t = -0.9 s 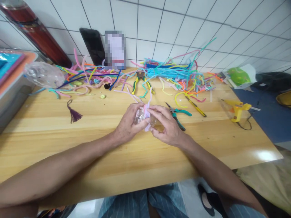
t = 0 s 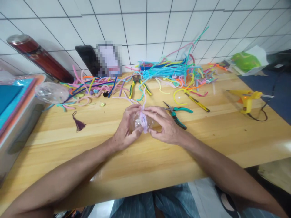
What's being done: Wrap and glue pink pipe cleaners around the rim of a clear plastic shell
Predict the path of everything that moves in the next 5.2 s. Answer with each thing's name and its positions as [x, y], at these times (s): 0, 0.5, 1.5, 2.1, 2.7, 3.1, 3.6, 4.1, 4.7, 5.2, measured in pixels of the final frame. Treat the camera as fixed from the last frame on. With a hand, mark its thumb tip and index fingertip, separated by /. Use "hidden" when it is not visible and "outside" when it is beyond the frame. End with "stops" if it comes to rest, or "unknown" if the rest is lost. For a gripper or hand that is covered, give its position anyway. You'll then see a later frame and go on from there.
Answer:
clear plastic shell: [143, 121] [143, 123] [143, 122] [142, 122] [142, 121] [142, 121] [142, 121] [143, 123] [141, 127] [140, 128]
pale pink pipe cleaner: [143, 110] [144, 110] [145, 120] [143, 120] [142, 121] [142, 119] [141, 120] [143, 120] [143, 111] [142, 112]
left hand: [142, 127]/[142, 110] [143, 127]/[145, 115] [142, 124]/[144, 117] [144, 126]/[145, 115] [145, 126]/[147, 117] [145, 124]/[145, 115] [145, 124]/[145, 115] [147, 131]/[145, 114] [146, 132]/[142, 117] [144, 133]/[142, 118]
right hand: [150, 128]/[139, 112] [148, 128]/[139, 113] [149, 128]/[139, 112] [148, 128]/[139, 112] [147, 127]/[139, 112] [146, 127]/[138, 111] [146, 127]/[138, 111] [149, 129]/[140, 115] [147, 136]/[140, 123] [148, 136]/[139, 127]

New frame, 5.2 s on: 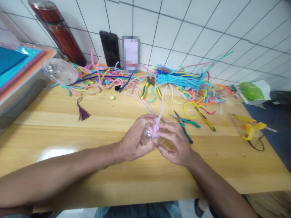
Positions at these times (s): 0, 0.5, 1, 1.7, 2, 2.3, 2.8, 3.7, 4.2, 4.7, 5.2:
clear plastic shell: [153, 133] [155, 135] [155, 134] [155, 133] [155, 133] [155, 141] [158, 144] stops
pale pink pipe cleaner: [160, 117] [161, 114] [160, 114] [160, 114] [159, 114] [163, 117] [165, 117] [187, 124] [205, 135] [208, 138] [194, 116]
left hand: [157, 140]/[160, 124] [157, 141]/[162, 126] [157, 139]/[161, 128] [154, 138]/[161, 126] [154, 139]/[162, 125] [156, 147]/[164, 134] [157, 151]/[167, 137] stops
right hand: [158, 143]/[156, 133] [158, 146]/[155, 133] [158, 145]/[156, 132] [162, 142]/[159, 127] [160, 143]/[159, 127] [163, 138]/[163, 129] [165, 133]/[161, 125] [162, 142]/[162, 142] [167, 143]/[168, 145] [167, 146]/[167, 150] [165, 140]/[167, 144]

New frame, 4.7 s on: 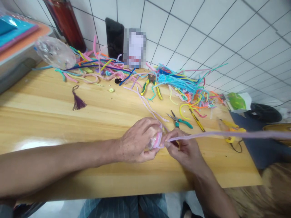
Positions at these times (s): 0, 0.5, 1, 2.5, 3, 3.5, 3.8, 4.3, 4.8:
pale pink pipe cleaner: [202, 135] [192, 115] [178, 113] [167, 117] stops
left hand: [157, 147]/[163, 134] [156, 146]/[163, 133] [155, 148]/[164, 135] [153, 151]/[165, 135] [154, 149]/[166, 136] [155, 145]/[163, 135] [155, 145]/[164, 126] [153, 146]/[164, 124] [156, 148]/[165, 127]
right hand: [164, 141]/[164, 144] [163, 136]/[163, 140] [162, 131]/[165, 135] [160, 127]/[160, 127] [163, 128]/[162, 127] [166, 130]/[165, 131] [165, 129]/[165, 130] [166, 129]/[165, 131] [163, 130]/[164, 131]

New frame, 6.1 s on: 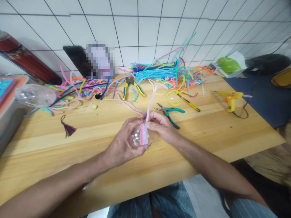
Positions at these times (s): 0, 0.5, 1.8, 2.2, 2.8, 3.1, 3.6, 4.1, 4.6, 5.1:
clear plastic shell: [141, 135] [139, 135] [137, 134] [139, 131] [138, 131] [138, 131] [138, 131] [138, 130] [135, 125] [136, 117]
pale pink pipe cleaner: [148, 112] [151, 114] [152, 118] [157, 124] [160, 118] [159, 118] [159, 116] [159, 116] [153, 106] [157, 107]
yellow hot glue gun: [231, 97] [231, 97] [235, 98] [235, 92] [166, 118] [166, 120] [166, 121] [167, 119] [162, 113] [158, 102]
left hand: [146, 143]/[145, 122] [146, 143]/[145, 122] [142, 139]/[141, 121] [144, 138]/[141, 120] [145, 139]/[141, 119] [144, 139]/[141, 119] [144, 139]/[141, 118] [144, 139]/[141, 118] [143, 133]/[138, 113] [143, 125]/[139, 105]
right hand: [144, 124]/[147, 124] [145, 130]/[145, 130] [235, 98]/[245, 97] [223, 89]/[225, 96] [165, 127]/[170, 127] [164, 128]/[169, 127] [164, 128]/[167, 126] [165, 128]/[167, 124] [160, 123]/[162, 122] [157, 111]/[158, 112]

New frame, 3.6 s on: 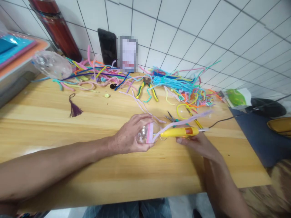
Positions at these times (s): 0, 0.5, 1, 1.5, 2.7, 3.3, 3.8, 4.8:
clear plastic shell: [147, 133] [147, 132] [146, 126] [149, 119] [149, 112] stops
pale pink pipe cleaner: [173, 125] [173, 125] [169, 113] [173, 116] [172, 107] stops
yellow hot glue gun: [181, 132] [181, 130] [178, 123] [176, 111] [178, 114] stops
left hand: [150, 142]/[156, 121] [150, 143]/[156, 122] [150, 136]/[153, 115] [152, 128]/[157, 108] [153, 122]/[157, 101] stops
right hand: [174, 138]/[176, 136] [175, 138]/[175, 134] [171, 131]/[171, 131] [171, 119]/[170, 120] [171, 119]/[172, 122] [173, 119]/[174, 124] stops

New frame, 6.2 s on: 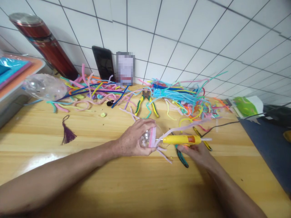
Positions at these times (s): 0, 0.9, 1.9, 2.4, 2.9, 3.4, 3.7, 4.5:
pale pink pipe cleaner: [174, 130] [171, 127] [174, 130] [171, 125] [171, 125] [185, 144] [177, 129] [172, 125]

